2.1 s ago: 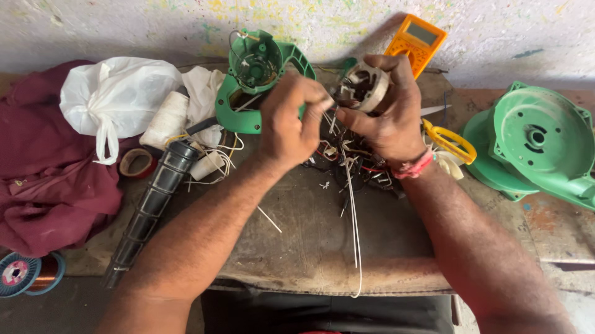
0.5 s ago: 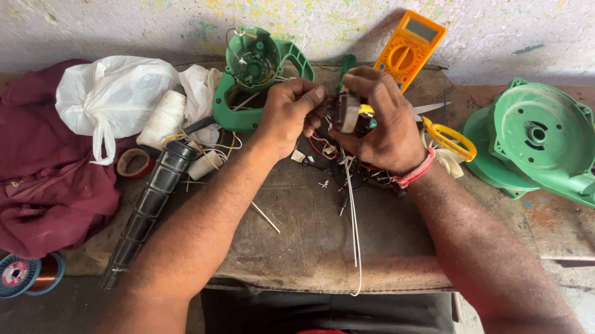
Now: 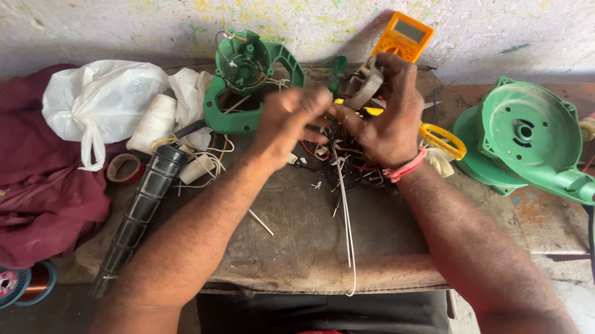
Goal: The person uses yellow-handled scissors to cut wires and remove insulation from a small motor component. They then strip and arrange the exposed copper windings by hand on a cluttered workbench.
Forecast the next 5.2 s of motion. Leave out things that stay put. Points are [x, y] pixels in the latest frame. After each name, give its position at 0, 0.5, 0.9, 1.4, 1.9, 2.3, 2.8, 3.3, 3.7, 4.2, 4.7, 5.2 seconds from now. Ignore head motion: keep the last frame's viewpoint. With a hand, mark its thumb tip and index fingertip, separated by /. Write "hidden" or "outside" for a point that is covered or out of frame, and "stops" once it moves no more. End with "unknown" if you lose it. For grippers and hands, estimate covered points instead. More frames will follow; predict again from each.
metal motor stator core: [363, 86] [320, 91] [329, 96] [337, 100] [333, 98] [330, 97] [328, 95] [329, 97] [335, 102] [326, 97] [337, 114] [332, 121]
left hand: [322, 96]/[326, 102] [308, 90]/[326, 94] [316, 94]/[333, 101] [335, 109]/[341, 100] [324, 100]/[336, 110] [320, 97]/[338, 105] [316, 101]/[337, 93] [322, 107]/[335, 104] [334, 122]/[333, 115] [341, 123]/[326, 83] [325, 107]/[322, 91] [320, 116]/[312, 104]
right hand: [331, 109]/[380, 59] [362, 85]/[367, 78] [340, 116]/[344, 116] [344, 114]/[345, 119] [344, 114]/[348, 115] [341, 108]/[346, 111] [335, 106]/[342, 103] [341, 107]/[344, 107] [341, 113]/[348, 114] [330, 153]/[346, 72] [322, 141]/[334, 80] [320, 151]/[326, 93]

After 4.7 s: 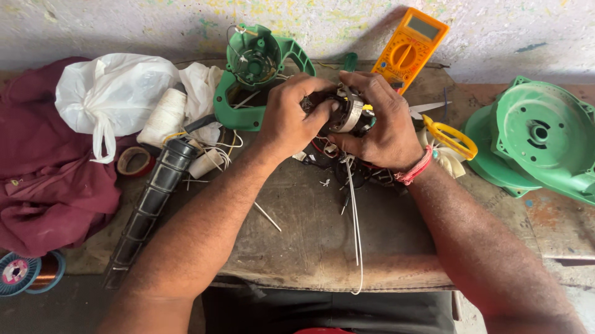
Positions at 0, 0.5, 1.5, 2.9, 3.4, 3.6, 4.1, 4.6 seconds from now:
metal motor stator core: [347, 110] [342, 117] [345, 109] [352, 100] [349, 103] [354, 101] [387, 77] [374, 83]
dark copper winding bundle: [310, 104] [316, 104] [304, 93] [291, 85] [290, 81] [294, 81] [323, 103] [328, 104]
left hand: [335, 103]/[332, 87] [329, 113]/[321, 100] [327, 93]/[325, 81] [324, 95]/[326, 93] [317, 88]/[318, 89] [308, 92]/[307, 94] [339, 115]/[340, 116] [358, 121]/[352, 77]
right hand: [331, 138]/[345, 75] [328, 148]/[337, 89] [334, 133]/[344, 79] [337, 123]/[358, 68] [337, 129]/[353, 71] [336, 128]/[358, 66] [362, 99]/[403, 46] [364, 101]/[381, 47]

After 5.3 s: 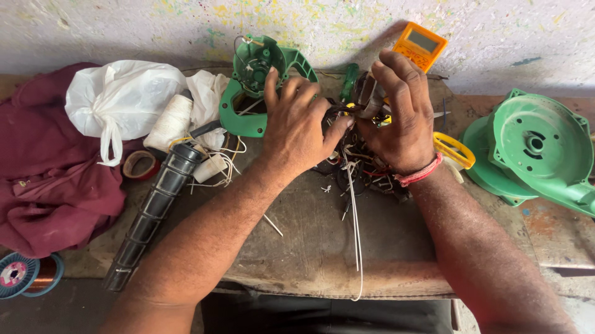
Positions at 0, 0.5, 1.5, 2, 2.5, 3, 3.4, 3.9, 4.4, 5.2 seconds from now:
metal motor stator core: [370, 96] [379, 92] [355, 112] [369, 99] [362, 99] [361, 105] [353, 108] [356, 108] [349, 115] [348, 116]
dark copper winding bundle: [337, 113] [334, 126] [325, 155] [340, 130] [337, 127] [338, 123] [353, 121] [373, 119] [366, 122] [363, 126]
left hand: [350, 120]/[323, 109] [331, 91]/[330, 108] [279, 67]/[283, 74] [349, 140]/[346, 112] [345, 128]/[336, 122] [340, 133]/[334, 128] [332, 125]/[333, 136] [339, 117]/[336, 116] [335, 120]/[329, 120] [339, 122]/[340, 127]
right hand: [357, 117]/[376, 66] [360, 109]/[390, 64] [346, 133]/[363, 87] [354, 118]/[377, 65] [353, 129]/[368, 75] [347, 137]/[362, 82] [347, 136]/[351, 94] [348, 136]/[357, 92] [344, 145]/[349, 97] [342, 145]/[353, 92]

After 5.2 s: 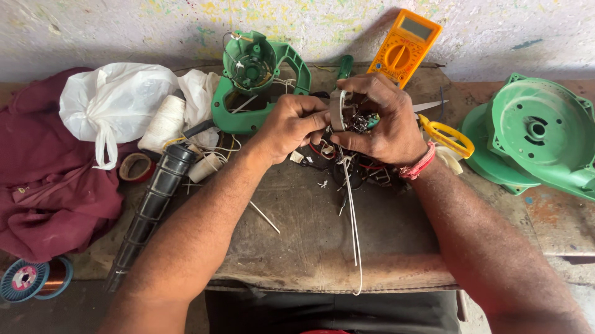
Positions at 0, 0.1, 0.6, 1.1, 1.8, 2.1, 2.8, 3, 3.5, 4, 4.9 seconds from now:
metal motor stator core: [338, 110] [338, 111] [333, 117] [328, 120] [332, 120] [340, 112] [336, 116] [337, 116] [366, 98] [438, 51] [386, 72]
dark copper winding bundle: [356, 120] [356, 120] [354, 122] [353, 124] [359, 118] [357, 112] [354, 116] [354, 115] [299, 107] [303, 83] [260, 151]
left hand: [331, 117]/[333, 122] [331, 116]/[332, 121] [336, 119]/[319, 119] [339, 117]/[312, 118] [344, 114]/[318, 120] [334, 108]/[320, 115] [338, 118]/[317, 117] [338, 116]/[310, 117] [328, 102]/[301, 113] [285, 90]/[303, 75] [271, 179]/[260, 156]
right hand: [334, 141]/[341, 85] [332, 143]/[339, 85] [332, 147]/[334, 93] [332, 154]/[327, 101] [331, 157]/[338, 81] [338, 147]/[346, 79] [336, 149]/[335, 91] [336, 148]/[334, 93] [357, 133]/[369, 73] [464, 54]/[446, 35] [361, 98]/[399, 34]

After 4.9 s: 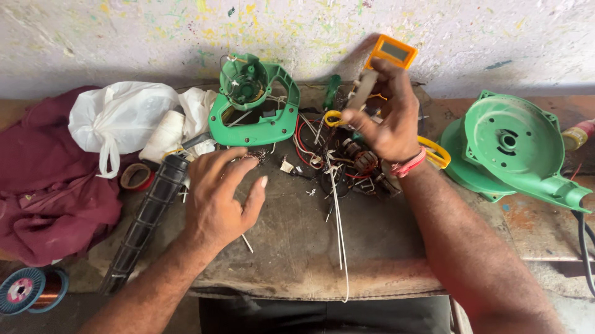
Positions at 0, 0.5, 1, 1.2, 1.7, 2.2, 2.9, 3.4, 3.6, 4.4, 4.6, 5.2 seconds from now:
metal motor stator core: [363, 91] [342, 107] [326, 101] [325, 106] [331, 110] [318, 128] [316, 131] [318, 131] [317, 130] [319, 132] [317, 133] [314, 135]
left hand: [264, 183]/[254, 162] [332, 96]/[347, 85] [316, 101]/[324, 108] [319, 100]/[328, 110] [327, 107]/[333, 117] [324, 99]/[332, 121] [322, 101]/[321, 129] [329, 106]/[322, 132] [329, 107]/[325, 132] [330, 107]/[327, 133] [326, 103]/[330, 130] [323, 101]/[329, 128]
right hand: [342, 113]/[373, 59] [319, 128]/[351, 77] [336, 121]/[342, 106] [335, 127]/[340, 113] [339, 123]/[343, 118] [335, 124]/[337, 117] [337, 123]/[339, 124] [336, 127]/[339, 126] [337, 125]/[342, 124] [339, 120]/[343, 120] [336, 124]/[340, 123] [339, 124]/[335, 119]

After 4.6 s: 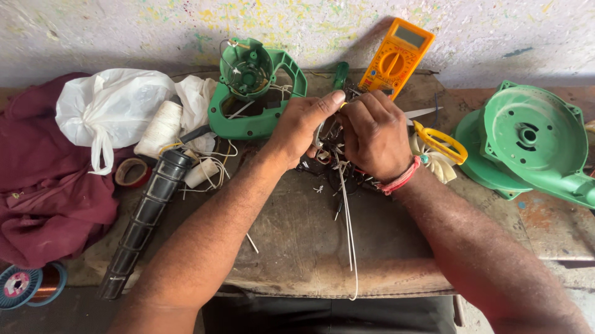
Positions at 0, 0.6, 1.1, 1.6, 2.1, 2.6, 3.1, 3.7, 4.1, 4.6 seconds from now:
metal motor stator core: [324, 127] [321, 129] [325, 110] [341, 113] [334, 109] [332, 110] [335, 115] [333, 119] [333, 123] [330, 103]
left hand: [335, 93]/[338, 123] [331, 92]/[337, 121] [334, 97]/[330, 104] [353, 124]/[326, 113] [353, 125]/[321, 107] [351, 126]/[317, 108] [330, 99]/[342, 104] [332, 98]/[343, 106] [335, 99]/[346, 108] [329, 90]/[323, 84]
right hand: [345, 116]/[349, 116] [349, 117]/[344, 111] [334, 142]/[345, 73] [330, 146]/[338, 86] [328, 142]/[337, 82] [328, 143]/[336, 83] [349, 108]/[352, 93] [349, 110]/[352, 105] [352, 117]/[347, 109] [327, 129]/[341, 94]

